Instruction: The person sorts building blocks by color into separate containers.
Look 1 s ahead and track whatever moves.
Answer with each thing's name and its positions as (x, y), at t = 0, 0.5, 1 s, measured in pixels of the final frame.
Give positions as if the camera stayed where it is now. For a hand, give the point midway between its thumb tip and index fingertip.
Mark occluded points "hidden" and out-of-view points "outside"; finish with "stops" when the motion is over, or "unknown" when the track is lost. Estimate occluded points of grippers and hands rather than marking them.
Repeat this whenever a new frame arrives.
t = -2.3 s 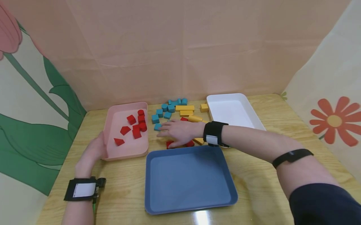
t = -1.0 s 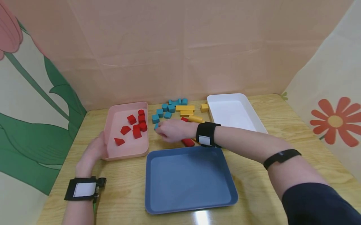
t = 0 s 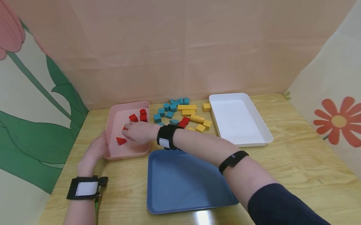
right hand: (136, 139) (137, 134) (154, 130)

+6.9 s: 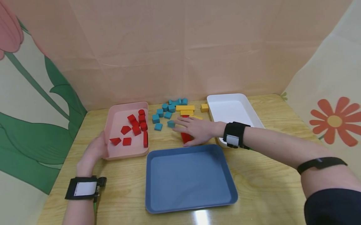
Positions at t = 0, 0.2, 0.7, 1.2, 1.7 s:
thick red rectangular block: (187, 138) (187, 138) (185, 138) (180, 129) (168, 132)

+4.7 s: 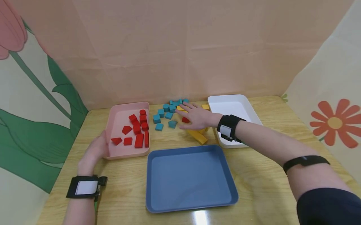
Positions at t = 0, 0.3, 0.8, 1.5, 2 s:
right hand: (187, 119) (189, 120) (190, 122) (184, 120) (170, 129)

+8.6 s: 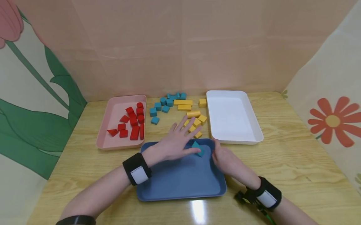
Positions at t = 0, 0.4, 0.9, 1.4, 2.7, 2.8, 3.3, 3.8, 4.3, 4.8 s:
left hand: (209, 139) (198, 127) (179, 121) (171, 121) (190, 147) (191, 149) (202, 146) (196, 133) (177, 111) (170, 105)

